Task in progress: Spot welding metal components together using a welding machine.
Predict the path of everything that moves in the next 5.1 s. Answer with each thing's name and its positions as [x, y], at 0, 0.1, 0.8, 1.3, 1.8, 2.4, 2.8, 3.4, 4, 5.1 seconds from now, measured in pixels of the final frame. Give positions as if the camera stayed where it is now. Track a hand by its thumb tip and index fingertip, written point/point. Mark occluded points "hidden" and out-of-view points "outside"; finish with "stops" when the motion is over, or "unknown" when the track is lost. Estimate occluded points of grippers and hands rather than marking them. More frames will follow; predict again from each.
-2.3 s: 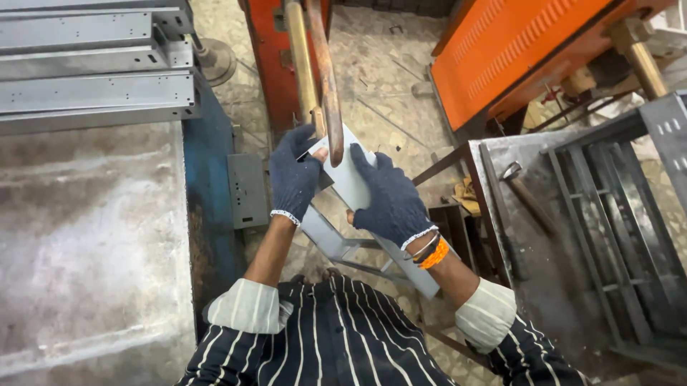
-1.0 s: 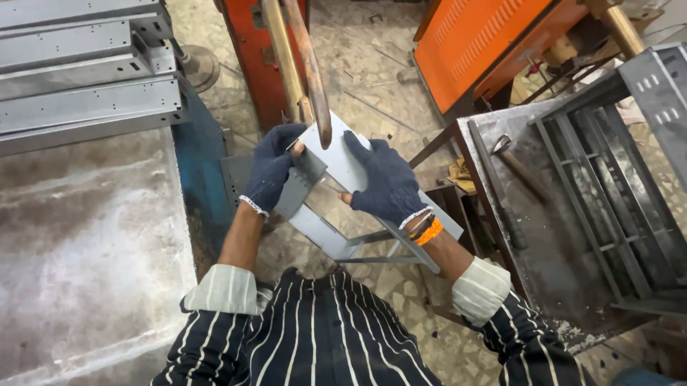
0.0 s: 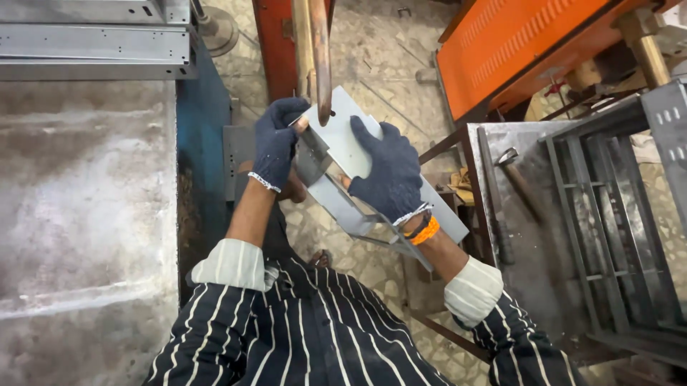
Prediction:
grey sheet-metal frame: [365, 182] [364, 182] [363, 176] [362, 173] [364, 173] [366, 172] [366, 172] [363, 171] [360, 170] [376, 170]
left hand: [306, 119]/[301, 104] [307, 120]/[302, 105] [313, 126]/[311, 111] [313, 118]/[310, 111] [337, 158]/[297, 99] [333, 148]/[314, 111] [335, 147]/[314, 111] [330, 151]/[310, 114] [326, 140]/[309, 107] [342, 159]/[310, 126]

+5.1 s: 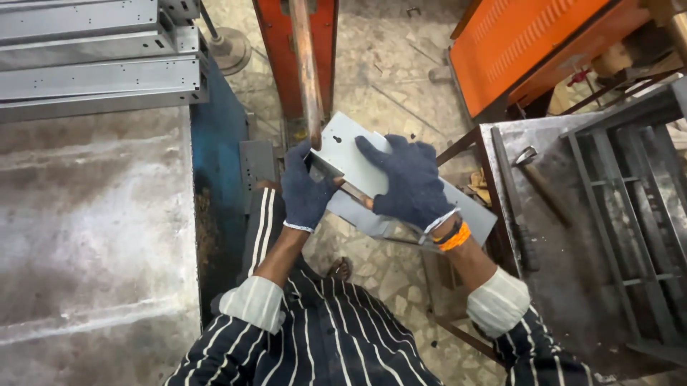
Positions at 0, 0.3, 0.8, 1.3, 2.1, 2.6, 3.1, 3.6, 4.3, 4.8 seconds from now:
grey sheet-metal frame: [381, 188] [381, 182] [387, 184] [385, 186] [370, 207] [375, 212] [381, 248] [374, 222] [286, 225] [324, 243]
small metal strip: hidden hidden hidden hidden hidden hidden [314, 197] [246, 172] [362, 177] hidden
left hand: [347, 176]/[313, 146] [350, 179]/[312, 154] [354, 182]/[312, 162] [354, 176]/[315, 146] [354, 188]/[330, 145] [358, 204]/[343, 155] [307, 222]/[306, 205] [243, 191]/[255, 196] [357, 202]/[349, 189] [208, 246]/[198, 227]
right hand: [360, 199]/[360, 139] [373, 199]/[358, 138] [383, 203]/[359, 143] [375, 200]/[363, 136] [360, 219]/[378, 149] [356, 207]/[417, 147] [353, 239]/[392, 164] [445, 260]/[521, 144] [370, 251]/[372, 213] [372, 250]/[386, 234]

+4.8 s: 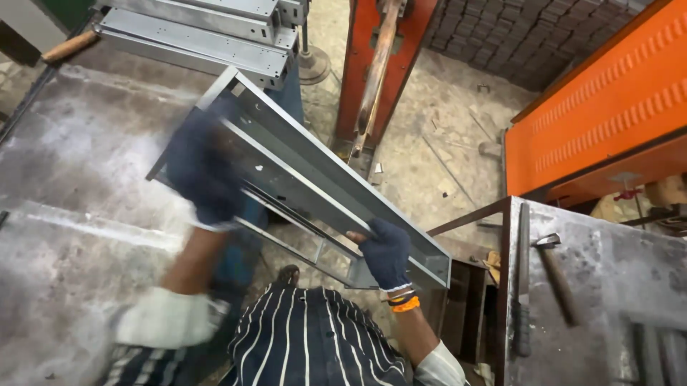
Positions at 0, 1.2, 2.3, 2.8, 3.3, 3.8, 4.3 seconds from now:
grey sheet-metal frame: [306, 193] [286, 260] [292, 170] [298, 163] [287, 166] stops
small metal strip: hidden [303, 174] [304, 89] [307, 91] [296, 119] [300, 158] [300, 155]
left hand: [215, 130]/[215, 115] [294, 183]/[296, 203] [295, 96]/[302, 116] [298, 100]/[305, 118] [286, 124]/[293, 141] [285, 158]/[293, 152] [288, 166]/[294, 156]
right hand: [349, 233]/[367, 226] [358, 251]/[361, 230] [328, 162]/[364, 113] [330, 161]/[367, 113] [332, 149]/[374, 108] [315, 152]/[336, 117] [310, 157]/[323, 138]

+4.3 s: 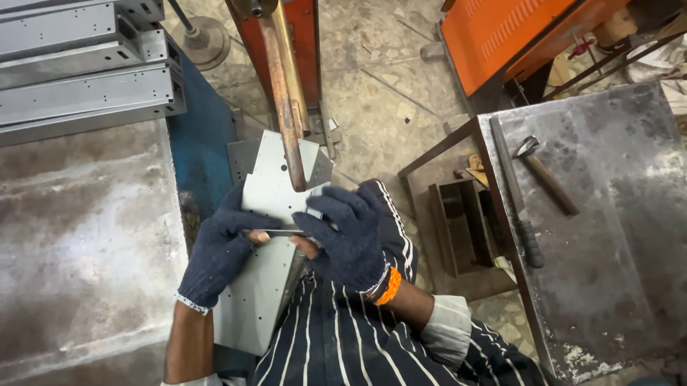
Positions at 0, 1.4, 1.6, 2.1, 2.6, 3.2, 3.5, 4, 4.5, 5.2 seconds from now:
small metal strip: [277, 232] [319, 151] [318, 150] [319, 153] [318, 156] [313, 163] [310, 162] [312, 164] [322, 165] [323, 169]
left hand: [267, 239]/[267, 224] [271, 195]/[257, 159] [270, 193]/[257, 159] [271, 189]/[257, 158] [266, 190]/[257, 160] [264, 197]/[256, 166] [261, 197]/[252, 165] [262, 200]/[252, 170] [272, 197]/[263, 168] [271, 199]/[261, 171]
right hand: [292, 239]/[296, 216] [329, 162]/[317, 144] [323, 153]/[316, 140] [292, 198]/[309, 138] [290, 185]/[309, 140] [285, 190]/[307, 149] [285, 196]/[305, 152] [307, 180]/[298, 152] [319, 170]/[310, 156] [321, 187]/[316, 159]

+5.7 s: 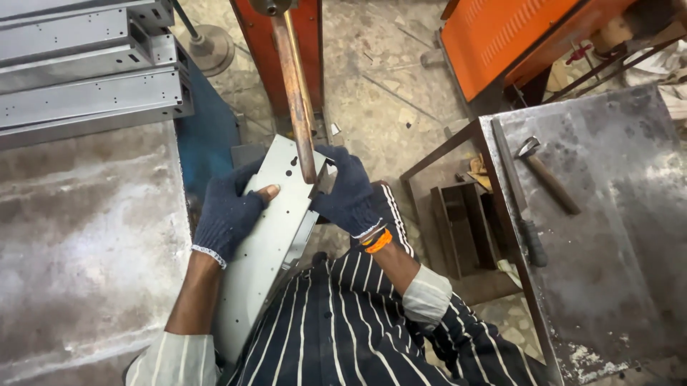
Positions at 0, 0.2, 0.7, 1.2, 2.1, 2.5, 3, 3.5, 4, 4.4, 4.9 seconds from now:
grey sheet-metal frame: [266, 238] [269, 239] [266, 237] [267, 236] [274, 224] [243, 219] [233, 214] [238, 224] [258, 252] [290, 278] [341, 289]
small metal strip: [325, 160] [325, 163] [328, 162] [326, 163] [333, 150] [325, 166] [327, 174] [328, 178] [339, 197] [362, 173] [371, 212]
left hand: [276, 189]/[268, 163] [275, 190]/[268, 163] [277, 184]/[270, 159] [274, 186]/[267, 160] [280, 167]/[273, 144] [271, 162]/[251, 137] [272, 162]/[255, 149] [263, 158]/[256, 160] [250, 177]/[253, 199] [308, 205]/[288, 181] [377, 221]/[369, 220]
right hand: [305, 193]/[321, 150] [305, 194]/[320, 152] [301, 192]/[323, 150] [301, 194]/[320, 151] [307, 182]/[330, 138] [314, 202]/[328, 161] [327, 204]/[329, 168] [337, 212]/[329, 171] [343, 201]/[341, 190] [376, 178]/[375, 169] [438, 245]/[427, 222]

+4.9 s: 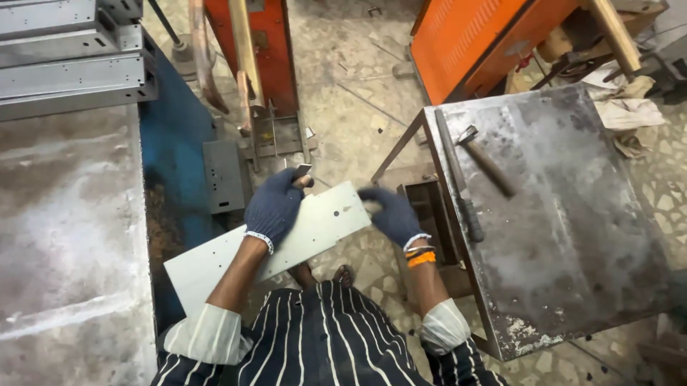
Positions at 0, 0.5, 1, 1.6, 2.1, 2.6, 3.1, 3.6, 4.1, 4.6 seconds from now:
grey sheet-metal frame: [274, 247] [303, 221] [354, 236] [481, 265] [585, 230] [619, 189] [629, 185] [640, 192] [631, 175] [631, 175]
small metal strip: [303, 170] [320, 149] [333, 147] [388, 152] [475, 114] [475, 148] [462, 159] [441, 140] [398, 154] [315, 177]
long hand file with dark handle: [458, 175] [458, 175] [458, 175] [458, 175] [458, 175] [458, 175] [458, 175] [458, 175] [454, 162] [437, 157]
left hand: [306, 177]/[302, 180] [319, 155]/[315, 151] [337, 156]/[335, 157] [390, 154]/[393, 157] [477, 118]/[477, 122] [481, 154]/[480, 161] [471, 162]/[469, 169] [449, 144]/[449, 159] [401, 141]/[411, 158] [316, 165]/[323, 163]
right hand: [374, 214]/[364, 193] [373, 234]/[379, 224] [384, 261]/[405, 255] [499, 257]/[532, 252] [614, 192]/[658, 190] [602, 138]/[629, 121] [631, 140]/[654, 120] [634, 138]/[671, 114] [440, 203]/[455, 200] [436, 198]/[444, 188]

